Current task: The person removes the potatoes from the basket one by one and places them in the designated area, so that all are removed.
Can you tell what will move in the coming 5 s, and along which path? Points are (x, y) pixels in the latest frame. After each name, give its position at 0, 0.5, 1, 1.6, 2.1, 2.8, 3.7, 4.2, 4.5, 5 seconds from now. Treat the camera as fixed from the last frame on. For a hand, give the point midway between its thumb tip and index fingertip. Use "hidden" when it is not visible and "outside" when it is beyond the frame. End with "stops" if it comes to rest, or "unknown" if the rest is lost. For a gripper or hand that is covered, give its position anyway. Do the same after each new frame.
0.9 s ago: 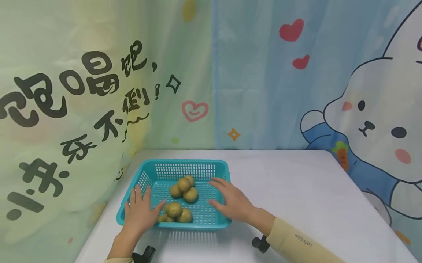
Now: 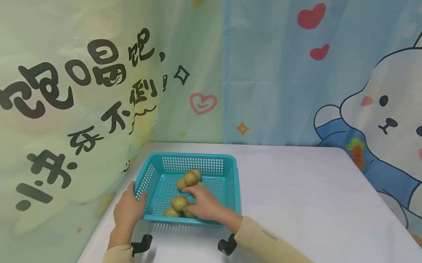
yellow potato: (179, 203) (179, 204) (183, 203) (198, 195) (227, 189) (250, 186) (255, 189) (252, 186) stops
right hand: (189, 198) (185, 203) (187, 201) (200, 195) (226, 186) (250, 184) (255, 187) (255, 183) (258, 183) (254, 180)

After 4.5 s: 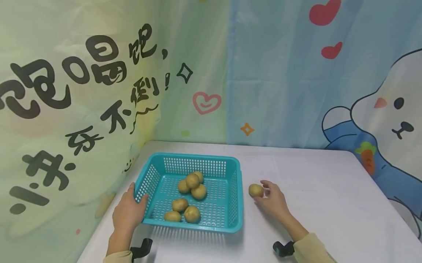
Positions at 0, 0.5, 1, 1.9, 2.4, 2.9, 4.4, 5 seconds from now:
yellow potato: (192, 214) (192, 214) (192, 214) (192, 214) (190, 214) (190, 214) (227, 197) (268, 201)
right hand: (262, 187) (258, 184) (232, 194) (196, 201) (194, 207) (194, 213) (229, 195) (269, 198)

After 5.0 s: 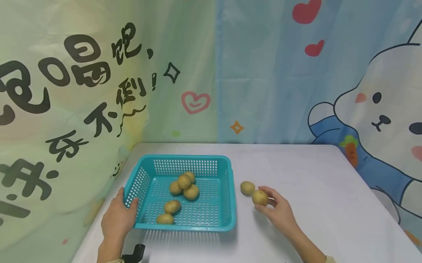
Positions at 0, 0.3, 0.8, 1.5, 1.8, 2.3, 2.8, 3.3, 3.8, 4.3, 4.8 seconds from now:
yellow potato: (260, 198) (269, 202) (271, 198) (268, 191) stops
right hand: (260, 194) (270, 199) (273, 194) (270, 186) (269, 186) (269, 186) (276, 189) (257, 184) (209, 194) (182, 201) (173, 196)

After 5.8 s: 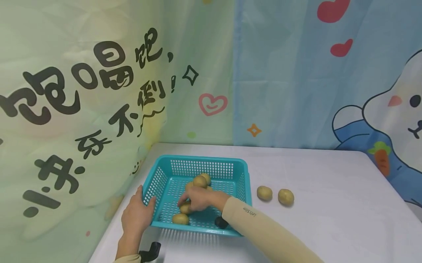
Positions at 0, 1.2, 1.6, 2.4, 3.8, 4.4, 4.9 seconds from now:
yellow potato: (186, 208) (194, 201) (204, 197) (259, 197) (308, 204) (309, 200) (306, 201)
right hand: (190, 206) (197, 201) (206, 196) (259, 194) (308, 199) (310, 195) (309, 196)

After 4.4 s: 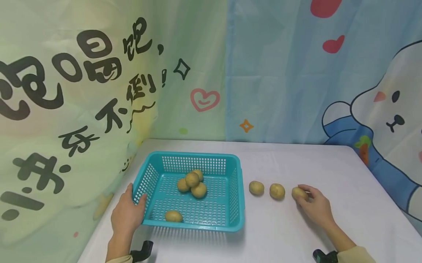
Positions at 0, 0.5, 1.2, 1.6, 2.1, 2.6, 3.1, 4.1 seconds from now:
right hand: (301, 189) (299, 190) (308, 194) (299, 187) (253, 193) (227, 200) (201, 206) (178, 205)

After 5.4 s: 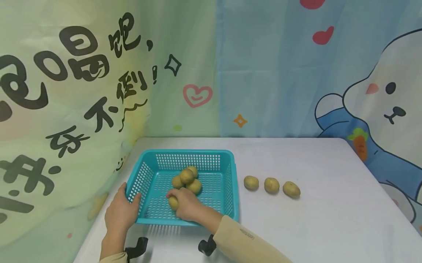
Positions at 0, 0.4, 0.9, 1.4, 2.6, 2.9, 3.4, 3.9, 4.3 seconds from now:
yellow potato: (174, 203) (177, 202) (181, 201) (200, 200) (247, 203) (254, 208) (260, 208) (259, 204) (261, 204)
right hand: (180, 203) (183, 202) (184, 201) (202, 198) (248, 199) (255, 203) (262, 204) (261, 200) (263, 200)

